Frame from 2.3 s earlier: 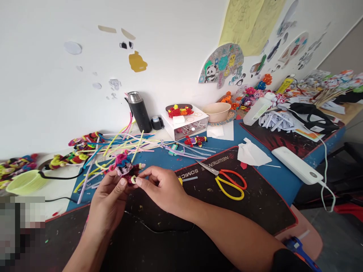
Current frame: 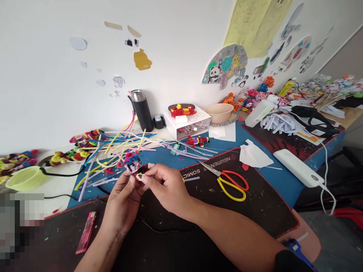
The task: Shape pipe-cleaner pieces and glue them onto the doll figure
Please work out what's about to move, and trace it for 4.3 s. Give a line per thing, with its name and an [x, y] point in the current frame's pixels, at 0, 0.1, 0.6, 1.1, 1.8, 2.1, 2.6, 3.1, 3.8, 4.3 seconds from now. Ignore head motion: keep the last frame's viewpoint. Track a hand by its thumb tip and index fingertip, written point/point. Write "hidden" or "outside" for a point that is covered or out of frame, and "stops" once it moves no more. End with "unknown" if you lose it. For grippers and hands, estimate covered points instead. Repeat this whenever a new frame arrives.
left hand: [136, 175]/[133, 171] [136, 175]/[134, 171] [137, 176]/[136, 173] [138, 175]/[138, 172] [137, 175]/[138, 173] [134, 175]/[131, 171] [131, 176]/[124, 170] [132, 175]/[128, 169] [135, 176]/[131, 171] [136, 176]/[131, 171]
right hand: [141, 176]/[144, 181] [141, 176]/[144, 181] [137, 176]/[145, 179] [139, 176]/[147, 179] [137, 176]/[147, 179] [137, 176]/[146, 178] [139, 179]/[140, 175] [140, 182]/[138, 176] [140, 182]/[143, 182] [140, 180]/[144, 185]

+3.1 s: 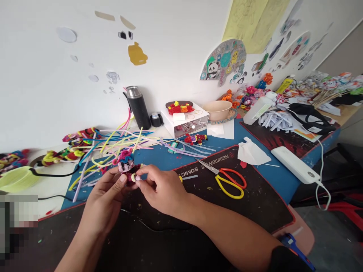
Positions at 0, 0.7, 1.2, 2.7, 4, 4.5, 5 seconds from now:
left hand: [128, 175]/[123, 169] [131, 176]/[127, 170] [132, 176]/[127, 170] [133, 175]/[128, 169] [132, 177]/[128, 172] [134, 177]/[129, 172] [136, 178]/[132, 172]
right hand: [136, 182]/[135, 175] [136, 182]/[139, 182] [136, 180]/[141, 184] [137, 179]/[142, 179] [134, 182]/[132, 179] [135, 183]/[135, 181] [136, 183]/[137, 182]

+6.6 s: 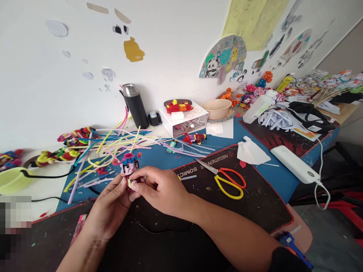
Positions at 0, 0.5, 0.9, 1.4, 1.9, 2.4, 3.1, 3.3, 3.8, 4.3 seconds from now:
pipe-cleaner doll figure: [130, 170] [131, 170] [133, 171] [134, 171] [135, 172] [132, 170] [125, 169] [125, 169] [122, 169] [121, 169]
left hand: [130, 180]/[128, 176] [130, 181]/[129, 174] [133, 180]/[129, 175] [134, 180]/[129, 175] [134, 182]/[131, 175] [129, 181]/[128, 175] [124, 174]/[123, 173] [123, 175]/[123, 173] [120, 174]/[120, 174] [120, 174]/[119, 172]

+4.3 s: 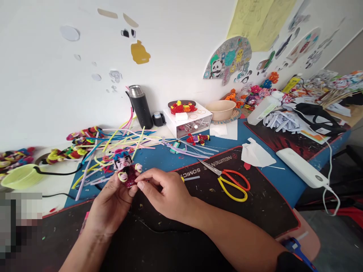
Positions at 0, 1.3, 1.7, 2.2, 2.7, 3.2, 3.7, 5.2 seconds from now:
pipe-cleaner doll figure: [126, 168] [139, 171] [141, 172] [141, 172] [141, 172] [139, 172] [140, 172] [142, 173]
left hand: [125, 173]/[125, 171] [137, 180]/[134, 175] [139, 182]/[135, 175] [140, 183]/[135, 175] [141, 182]/[135, 175] [137, 181]/[134, 174] [140, 181]/[136, 174] [143, 182]/[139, 175]

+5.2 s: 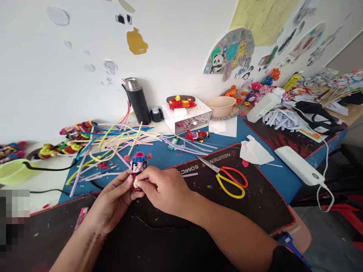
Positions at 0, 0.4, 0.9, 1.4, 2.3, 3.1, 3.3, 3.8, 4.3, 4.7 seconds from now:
pipe-cleaner doll figure: [138, 169] [138, 169] [136, 168] [128, 165] [127, 164] [128, 164] [129, 164] [129, 164] [128, 164] [125, 163]
left hand: [139, 179]/[136, 171] [139, 179]/[135, 171] [134, 176]/[131, 170] [123, 171]/[127, 167] [122, 170]/[125, 168] [124, 172]/[127, 170] [124, 171]/[127, 170] [124, 172]/[129, 168] [123, 170]/[127, 168] [124, 170]/[121, 167]
right hand: [136, 181]/[136, 181] [136, 181]/[135, 180] [132, 184]/[132, 177] [133, 185]/[128, 185] [130, 191]/[122, 181] [131, 190]/[121, 175] [131, 190]/[120, 175] [130, 191]/[121, 175] [131, 190]/[121, 179] [138, 179]/[130, 174]

